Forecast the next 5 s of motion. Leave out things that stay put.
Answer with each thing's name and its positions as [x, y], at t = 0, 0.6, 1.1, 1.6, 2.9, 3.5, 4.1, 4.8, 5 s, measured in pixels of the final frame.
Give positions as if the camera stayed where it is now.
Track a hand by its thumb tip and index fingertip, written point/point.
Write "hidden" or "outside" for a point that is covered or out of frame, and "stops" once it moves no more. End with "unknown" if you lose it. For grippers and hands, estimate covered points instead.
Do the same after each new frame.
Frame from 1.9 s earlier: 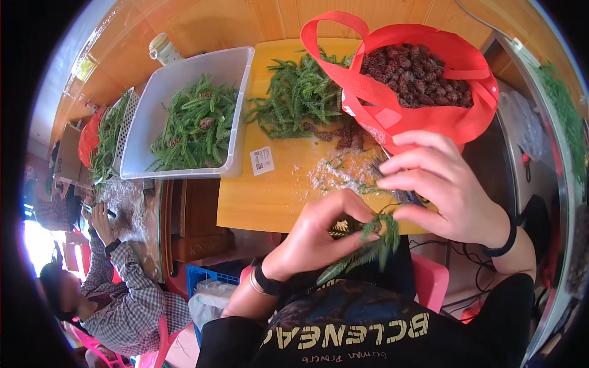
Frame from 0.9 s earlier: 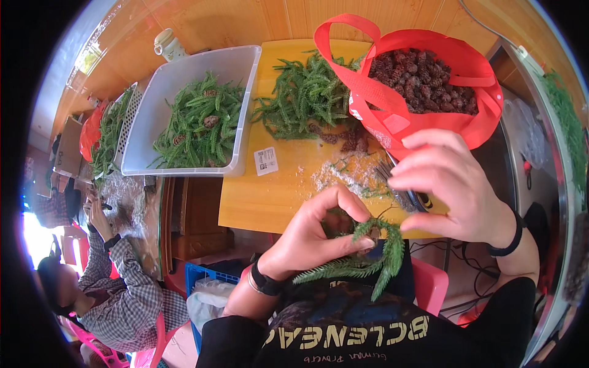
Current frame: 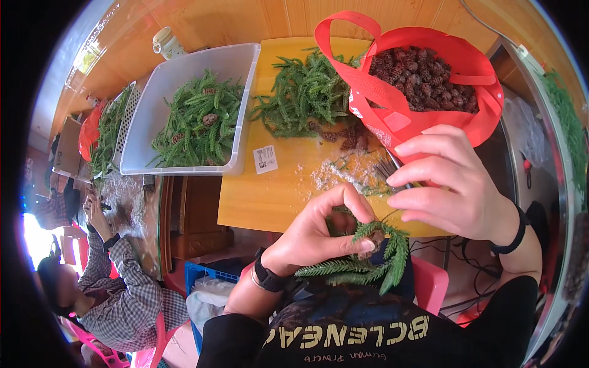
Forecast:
green pine sprig with wired pine cone: [375, 250] [382, 222] [378, 251] [381, 219] [381, 228] [379, 216] [388, 218] [389, 226] [390, 230]
left hand: [369, 244]/[363, 219] [378, 232]/[376, 225] [377, 251]/[365, 221] [378, 225]/[373, 217] [382, 234]/[379, 211] [392, 227]/[383, 199] [387, 207]/[383, 197] [392, 228]/[386, 213] [389, 231]/[384, 218]
right hand: [410, 212]/[412, 196] [411, 210]/[414, 194] [408, 217]/[411, 201] [412, 197]/[421, 186] [400, 204]/[407, 197] [403, 195]/[409, 187] [403, 193]/[410, 188] [405, 201]/[407, 193] [402, 203]/[403, 195]

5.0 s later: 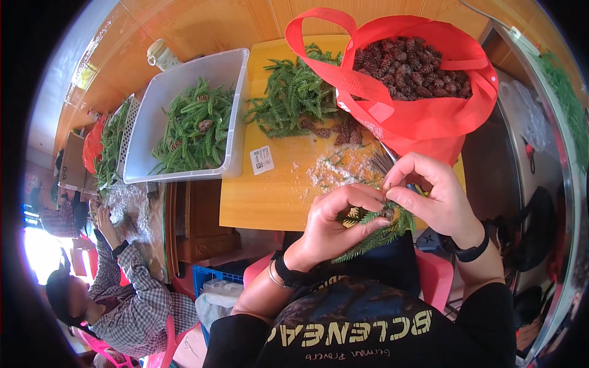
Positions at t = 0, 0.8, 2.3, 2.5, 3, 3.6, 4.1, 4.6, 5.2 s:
green pine sprig with wired pine cone: [381, 223] [370, 210] [355, 215] [357, 217] [359, 220] [358, 223] [358, 227] [359, 232] [357, 240]
yellow and black needle-nose pliers: [412, 184] [412, 184] [410, 199] [410, 204] [415, 205] [421, 220] [420, 239] [413, 244] [419, 259]
left hand: [382, 224]/[374, 210] [369, 215]/[355, 200] [347, 217]/[339, 205] [349, 220]/[344, 207] [351, 223]/[345, 211] [353, 227]/[340, 220] unknown
right hand: [391, 194]/[391, 186] [407, 190]/[409, 171] [438, 230]/[449, 218] [437, 231]/[450, 222] [445, 232]/[456, 223] [455, 243]/[469, 230] [466, 232]/[450, 249] [453, 252]/[432, 269] [456, 267]/[445, 295]

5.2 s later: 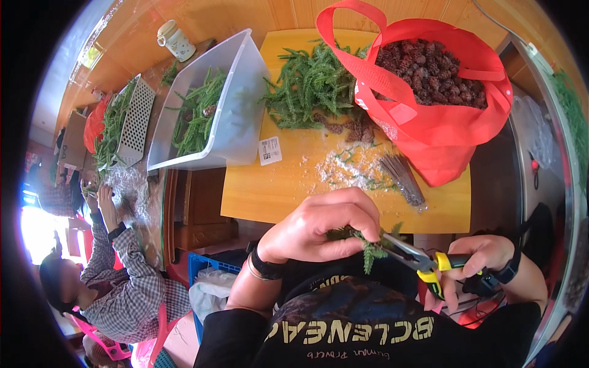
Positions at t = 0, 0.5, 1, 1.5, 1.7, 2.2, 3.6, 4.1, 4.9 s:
green pine sprig with wired pine cone: [370, 243] [366, 221] [366, 224] [367, 221] [366, 219] [364, 214] [353, 195] [362, 220] [355, 251]
yellow and black needle-nose pliers: [432, 266] [433, 209] [419, 212] [420, 211] [419, 209] [419, 207] [411, 204] [418, 196] [418, 212]
left hand: [370, 242]/[368, 235] [354, 219]/[356, 208] [359, 217]/[359, 206] [359, 212]/[359, 204] [361, 210]/[358, 202] [359, 205]/[356, 198] [354, 190]/[350, 187] [353, 207]/[344, 192] [350, 237]/[346, 218]
right hand: [461, 275]/[448, 302] [439, 253]/[444, 230] [429, 240]/[443, 223] [429, 237]/[445, 222] [429, 234]/[446, 223] [430, 233]/[447, 222] [418, 230]/[430, 217] [426, 232]/[433, 208] [431, 220]/[447, 209]

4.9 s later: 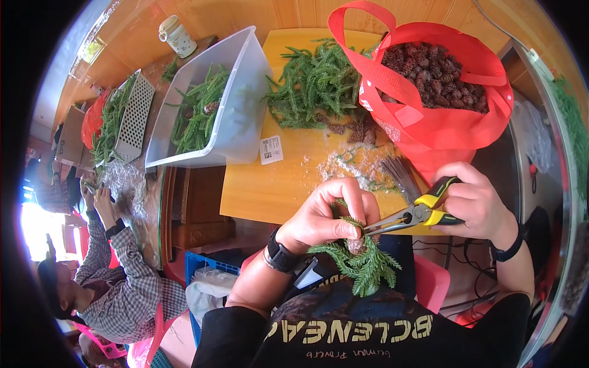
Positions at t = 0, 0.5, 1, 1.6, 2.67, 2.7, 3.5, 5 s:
green pine sprig with wired pine cone: [361, 252] [362, 254] [368, 231] [364, 256] [374, 222] [374, 221] [370, 215] [369, 240]
left hand: [356, 238]/[352, 219] [362, 243]/[358, 229] [365, 227]/[354, 215] [358, 240]/[357, 227] [368, 223]/[359, 214] [367, 222]/[358, 212] [369, 217]/[354, 207] [356, 228]/[355, 208]
right hand: [434, 222]/[450, 211] [441, 229]/[466, 217] [438, 239]/[453, 221] [437, 229]/[454, 213] [435, 242]/[449, 223] [435, 242]/[448, 222] [433, 238]/[450, 225] [437, 246]/[447, 224]

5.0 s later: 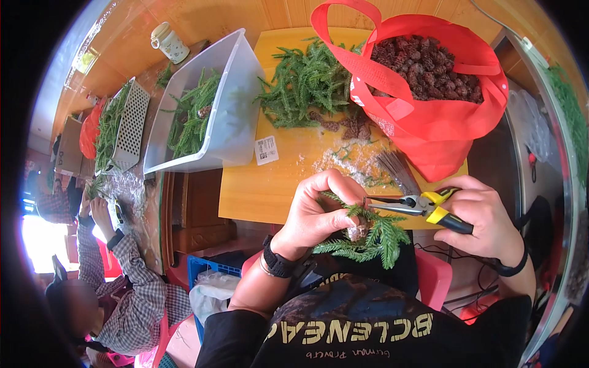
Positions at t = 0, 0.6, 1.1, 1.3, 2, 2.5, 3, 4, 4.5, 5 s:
green pine sprig with wired pine cone: [364, 236] [366, 225] [354, 204] [354, 205] [357, 206] [367, 231] [366, 241] [358, 199] [371, 205] [263, 112]
yellow and black needle-nose pliers: [425, 205] [423, 206] [424, 198] [422, 199] [424, 203] [426, 203] [423, 212] [422, 182] hidden hidden
left hand: [351, 224]/[350, 204] [364, 221]/[350, 205] [375, 216]/[359, 191] [376, 213]/[358, 191] [379, 213]/[362, 195] [367, 238]/[358, 216] [361, 240]/[354, 224] [354, 183]/[350, 168] [379, 202]/[369, 178] [233, 161]/[206, 140]
right hand: [436, 239]/[445, 217] [438, 233]/[451, 215] [432, 228]/[445, 213] [429, 227]/[443, 214] [431, 229]/[444, 216] [438, 229]/[452, 209] [439, 225]/[460, 210] [427, 207]/[436, 198] [384, 221]/[378, 171] [275, 126]/[270, 82]

